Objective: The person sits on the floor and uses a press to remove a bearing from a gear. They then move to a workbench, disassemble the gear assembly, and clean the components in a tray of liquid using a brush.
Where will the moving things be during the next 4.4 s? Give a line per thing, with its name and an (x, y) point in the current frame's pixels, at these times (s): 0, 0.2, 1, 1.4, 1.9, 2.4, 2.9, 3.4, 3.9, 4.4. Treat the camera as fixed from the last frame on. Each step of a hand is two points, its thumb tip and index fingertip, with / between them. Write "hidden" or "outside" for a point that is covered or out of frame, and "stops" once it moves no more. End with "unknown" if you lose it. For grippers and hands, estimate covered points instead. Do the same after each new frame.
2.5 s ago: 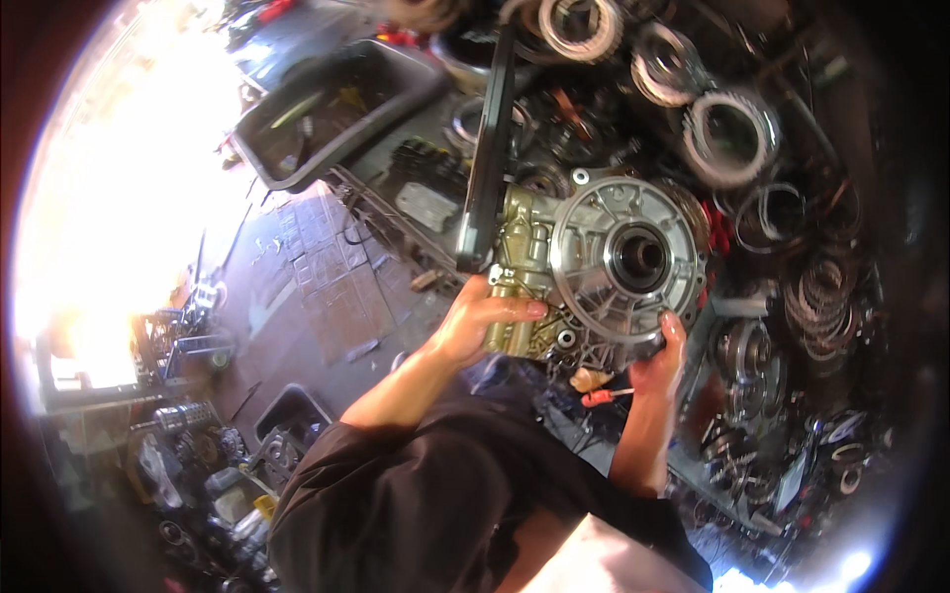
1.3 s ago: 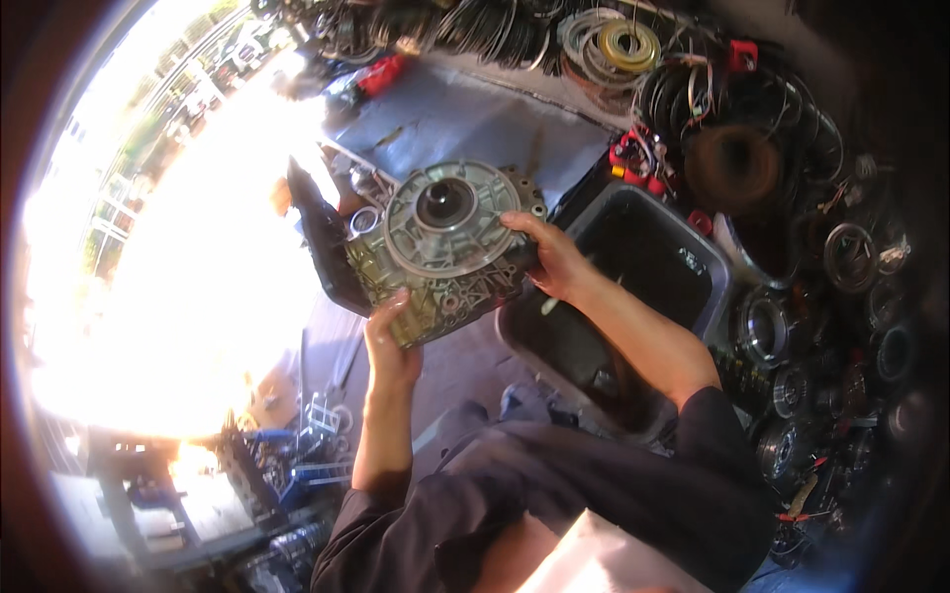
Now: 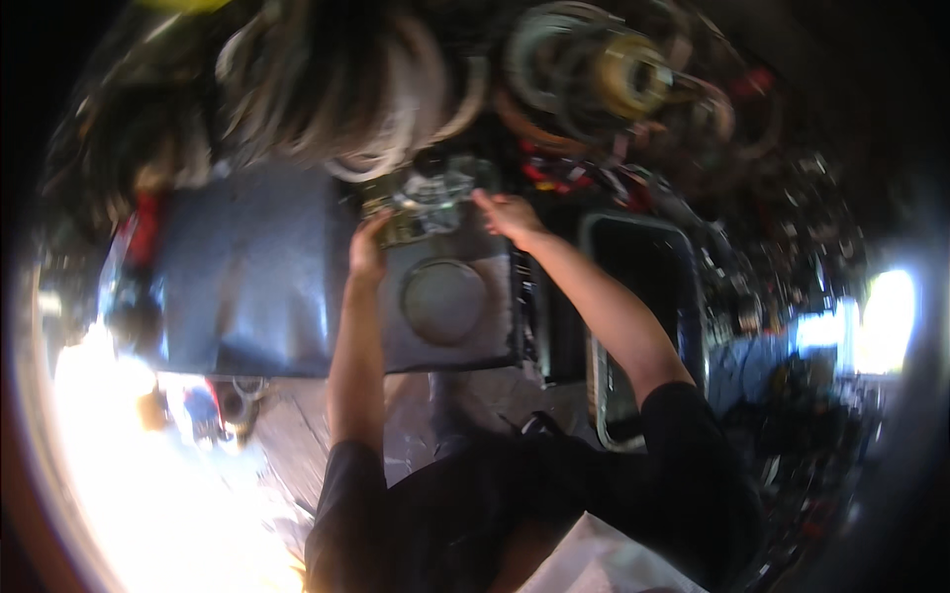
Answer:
transmission pump housing with valve body: (427, 205) (416, 186) stops
smooth-backed steel clutch drum: (762, 322) (762, 322) (762, 322) (762, 322) (742, 310) (748, 302) (753, 301) (752, 301) (765, 300) (768, 301)
left hand: (372, 219)/(382, 211) (352, 271)/(354, 253) (746, 393)/(750, 379) (752, 328)/(743, 316) (734, 310)/(717, 294) (735, 303)/(725, 312) (741, 295)/(725, 294) (742, 295)/(727, 288) (747, 318)/(748, 300) (746, 319)/(749, 300)
right hand: (467, 198)/(474, 211) (506, 251)/(503, 243) (724, 432)/(720, 427) (750, 355)/(747, 355) (740, 307)/(738, 304) (741, 298)/(739, 291) (748, 298)/(739, 292) (746, 294)/(739, 285) (794, 313)/(794, 308) (778, 316)/(776, 315)

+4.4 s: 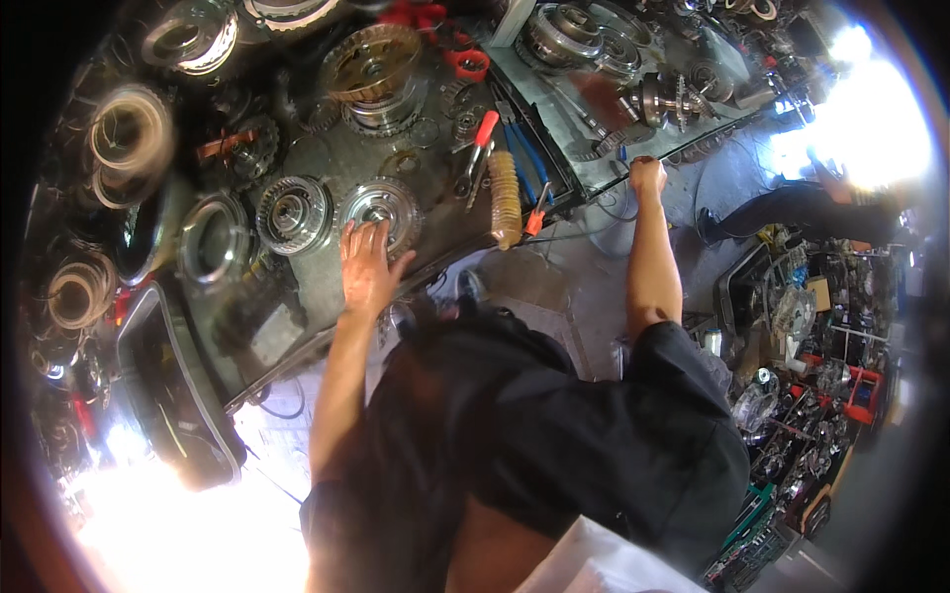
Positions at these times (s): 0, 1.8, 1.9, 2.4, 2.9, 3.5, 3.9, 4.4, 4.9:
smooth-backed steel clutch drum: (380, 215) (364, 235) stops
short dark metal shaft sleeve: hidden (491, 102) (497, 93) (431, 155) (308, 250) (302, 301) (297, 313) (298, 340) (307, 300)
left hand: (411, 252)/(385, 220) (382, 268)/(371, 245) (383, 271)/(372, 248) (450, 163)/(417, 149) (291, 225)/(294, 224) (295, 293)/(289, 288) (294, 308)/(285, 299) (298, 330)/(289, 324) (286, 292)/(294, 275)
right hand: (636, 160)/(636, 159) (503, 96)/(480, 95) (515, 86)/(482, 87) (448, 123)/(434, 141) (459, 133)/(453, 125) (424, 201)/(397, 210) (418, 203)/(401, 206) (322, 236)/(305, 219) (275, 188)/(282, 177)

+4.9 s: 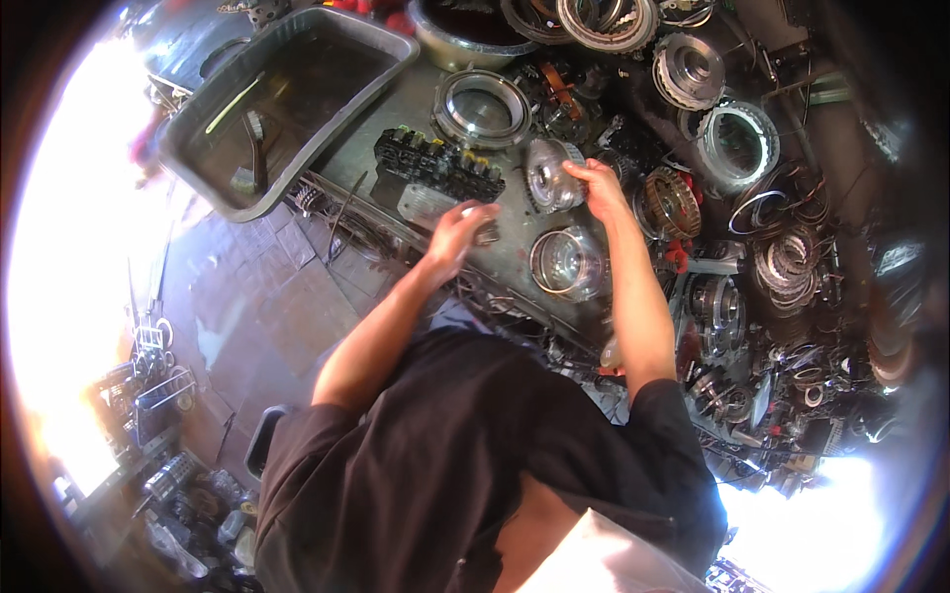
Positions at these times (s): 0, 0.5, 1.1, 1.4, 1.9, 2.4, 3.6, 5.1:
short dark metal shaft sleeve: (482, 230) hidden hidden hidden (513, 235) (479, 244) (442, 242) (577, 247)
left hand: (493, 209)/(491, 206) (544, 238)/(533, 206) (538, 239)/(539, 189) (537, 237)/(537, 190) (519, 249)/(502, 230) (496, 254)/(480, 242) (461, 251)/(454, 236) (585, 261)/(579, 231)
right hand: (564, 164)/(568, 164) (569, 151)/(568, 150) (568, 156)/(571, 152) (563, 156)/(564, 152) (561, 154)/(564, 152) (550, 198)/(550, 183) (603, 288)/(584, 274) (671, 321)/(669, 318)

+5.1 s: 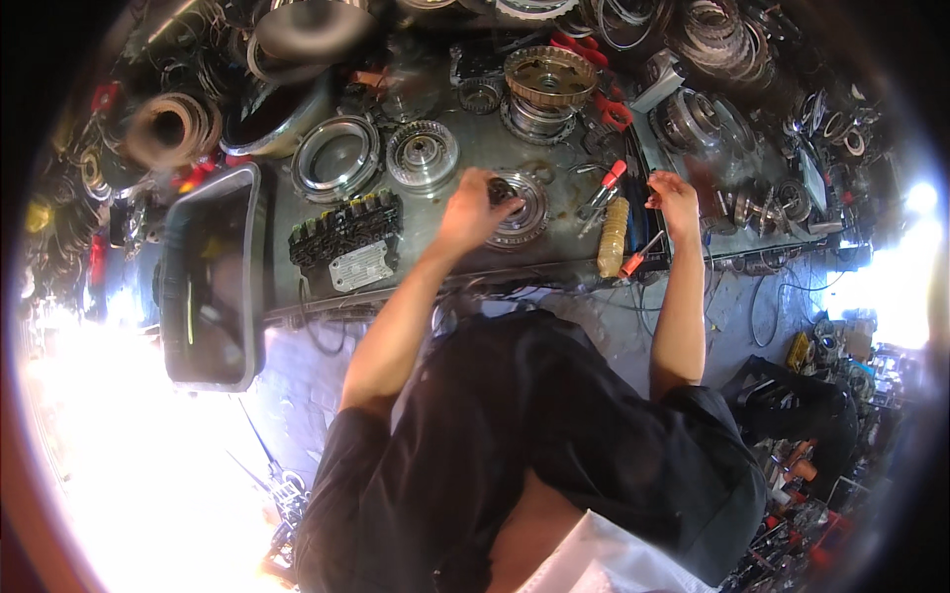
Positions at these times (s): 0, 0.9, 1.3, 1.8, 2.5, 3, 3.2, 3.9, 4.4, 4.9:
orange air blow gun: (634, 262) (629, 267) (647, 271) (717, 291) (714, 273) (696, 275) (689, 284) (672, 263) (570, 202) (558, 191)
left hand: (514, 198)/(490, 176) (513, 217)/(510, 188) (514, 214)/(495, 189) (519, 215)/(502, 186) (513, 221)/(511, 188) (505, 219)/(510, 190) (500, 216)/(510, 193) (498, 211)/(478, 171) (511, 204)/(488, 169) (511, 209)/(501, 176)
right hand: (652, 178)/(651, 176) (615, 278)/(635, 260) (627, 280)/(640, 270) (694, 293)/(711, 279) (698, 270)/(693, 277) (676, 273)/(673, 278) (667, 281)/(667, 284) (655, 281)/(665, 277) (579, 219)/(601, 209) (571, 210)/(594, 204)

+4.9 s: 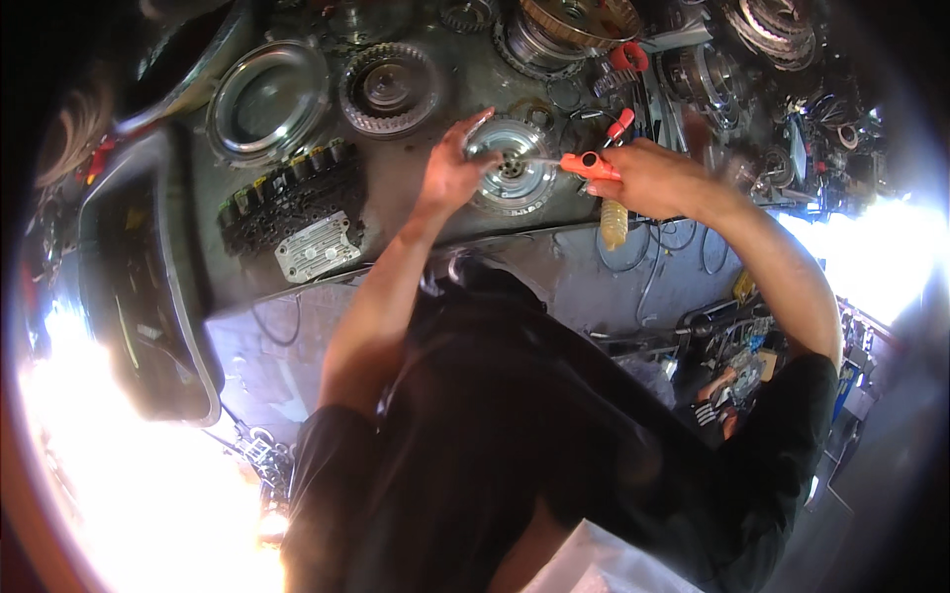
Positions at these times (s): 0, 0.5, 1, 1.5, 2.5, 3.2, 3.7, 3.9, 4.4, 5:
smooth-backed steel clutch drum: (511, 166) (512, 166) (520, 160) (520, 157) (518, 157) (490, 159) (492, 155) (491, 154) (490, 155) (482, 150)
orange air blow gun: (588, 166) (580, 172) (586, 168) (583, 156) (607, 147) (679, 222) (677, 238) stops
left hand: (500, 157)/(486, 113) (499, 159)/(491, 114) (509, 151)/(502, 107) (511, 146)/(506, 102) (505, 143)/(499, 98) (486, 145)/(453, 141) (486, 156)/(443, 141) (488, 154)/(445, 140) (482, 156)/(441, 140) (472, 144)/(429, 134)
right hand: (593, 185)/(614, 174) (593, 188)/(608, 181) (597, 188)/(619, 176) (597, 182)/(614, 163) (606, 171)/(625, 163) (674, 210)/(671, 218) (575, 154)/(580, 142) (496, 148)/(520, 135) (495, 152)/(513, 142) (488, 146)/(511, 138)

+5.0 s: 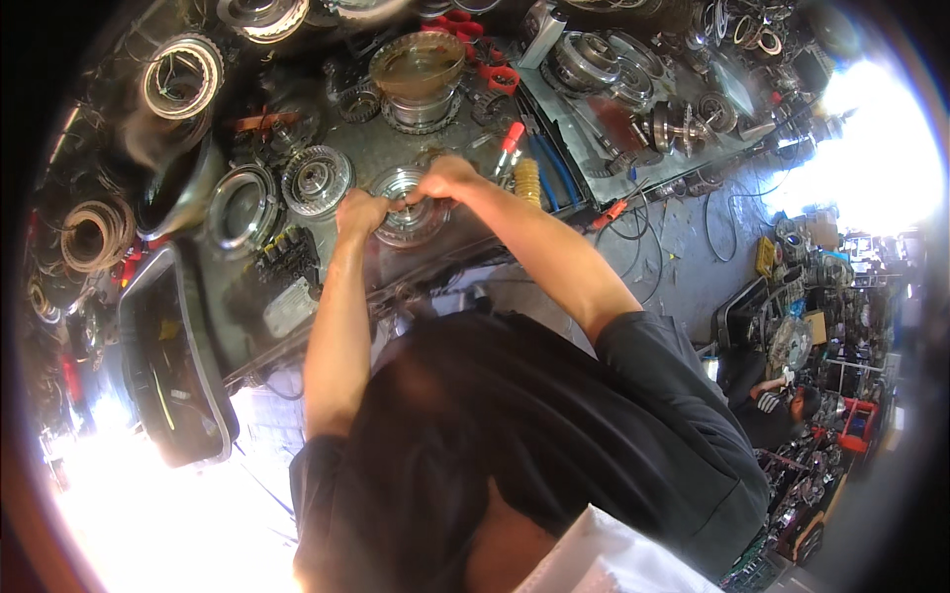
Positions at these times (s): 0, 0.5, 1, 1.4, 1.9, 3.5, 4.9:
smooth-backed steel clutch drum: (405, 206) (406, 203) (405, 188) (393, 177) (358, 175) (449, 154) (600, 114)
left hand: (396, 204)/(366, 208) (390, 209)/(365, 218) (370, 184)/(375, 190) (365, 168)/(370, 163) (377, 183)/(368, 168) (463, 109)/(457, 139) (337, 235)/(338, 229)
right hand: (409, 202)/(433, 190) (419, 194)/(436, 180) (425, 159)/(433, 149) (411, 159)/(413, 155) (487, 189)/(488, 180) (456, 131)/(454, 124) (622, 132)/(618, 133)

